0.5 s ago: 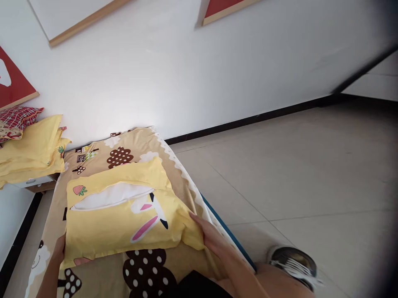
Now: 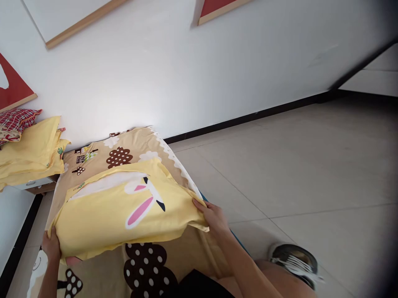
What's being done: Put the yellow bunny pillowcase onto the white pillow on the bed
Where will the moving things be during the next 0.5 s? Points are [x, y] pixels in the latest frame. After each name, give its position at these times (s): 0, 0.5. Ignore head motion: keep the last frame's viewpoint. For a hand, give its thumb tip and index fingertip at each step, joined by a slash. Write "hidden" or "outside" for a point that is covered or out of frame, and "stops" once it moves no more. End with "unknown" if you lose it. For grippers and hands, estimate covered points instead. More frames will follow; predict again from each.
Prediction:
yellow bunny pillowcase: [118, 211] [132, 229]
white pillow: [111, 183] [121, 203]
left hand: [54, 227]/[55, 235] [61, 245]/[64, 255]

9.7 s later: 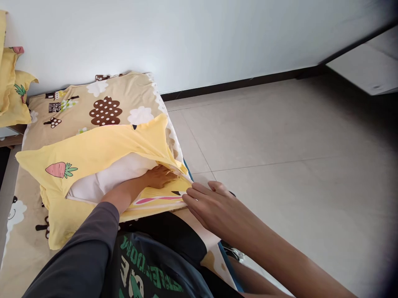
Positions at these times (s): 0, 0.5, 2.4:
yellow bunny pillowcase: [107, 159] [107, 160] [111, 193]
white pillow: hidden [111, 180] [105, 174]
right hand: [195, 195]/[194, 209] [191, 195]/[191, 210] [173, 172]/[175, 166]

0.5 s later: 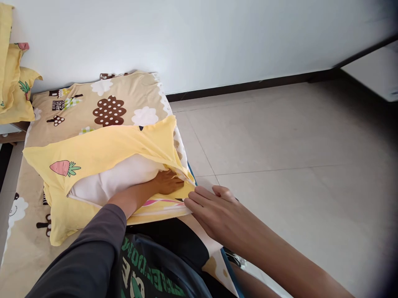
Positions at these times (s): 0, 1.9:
yellow bunny pillowcase: [111, 160] [113, 194]
white pillow: [113, 180] [107, 174]
left hand: [177, 186]/[181, 186] [52, 192]/[53, 193]
right hand: [199, 201]/[198, 216] [177, 175]/[180, 169]

